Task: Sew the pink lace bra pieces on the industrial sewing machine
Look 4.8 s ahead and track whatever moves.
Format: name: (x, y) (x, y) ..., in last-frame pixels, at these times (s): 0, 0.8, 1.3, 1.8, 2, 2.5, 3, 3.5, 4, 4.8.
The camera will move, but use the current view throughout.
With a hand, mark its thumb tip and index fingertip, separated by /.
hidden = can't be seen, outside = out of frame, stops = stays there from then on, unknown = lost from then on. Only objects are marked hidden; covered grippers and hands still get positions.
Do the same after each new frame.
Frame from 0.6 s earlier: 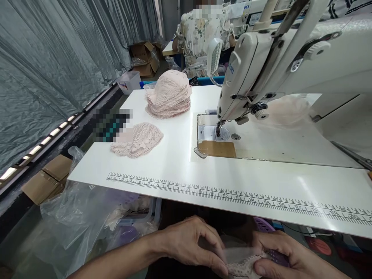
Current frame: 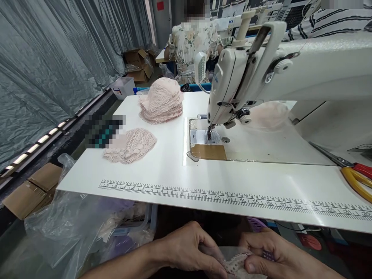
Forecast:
pink lace bra cup with sheer lining: (235, 263) (227, 267) (223, 267) (224, 268) (223, 268) (219, 265) (216, 263) (218, 264) (213, 261) (167, 130)
left hand: outside/(231, 273) outside/(227, 269) (219, 270)/(220, 266) (214, 275)/(215, 269) (208, 275)/(210, 271) outside/(216, 272) outside/(215, 271) (210, 275)/(211, 266) (206, 274)/(205, 263) unknown
right hand: (237, 262)/(253, 272) outside (230, 272)/outside (235, 265)/(243, 272) (236, 273)/outside (226, 265)/(233, 276) (226, 269)/(235, 273) outside/(225, 264) (222, 271)/(228, 278) unknown

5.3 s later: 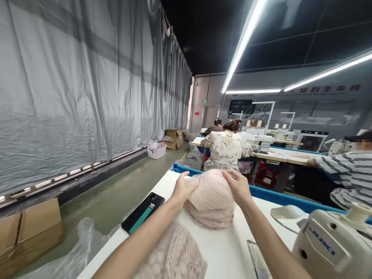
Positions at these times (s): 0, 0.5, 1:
pink lace bra cup with sheer lining: (211, 190) (217, 200) (215, 196)
left hand: (199, 183)/(193, 174) (204, 195)/(201, 188) (191, 264)/(192, 278)

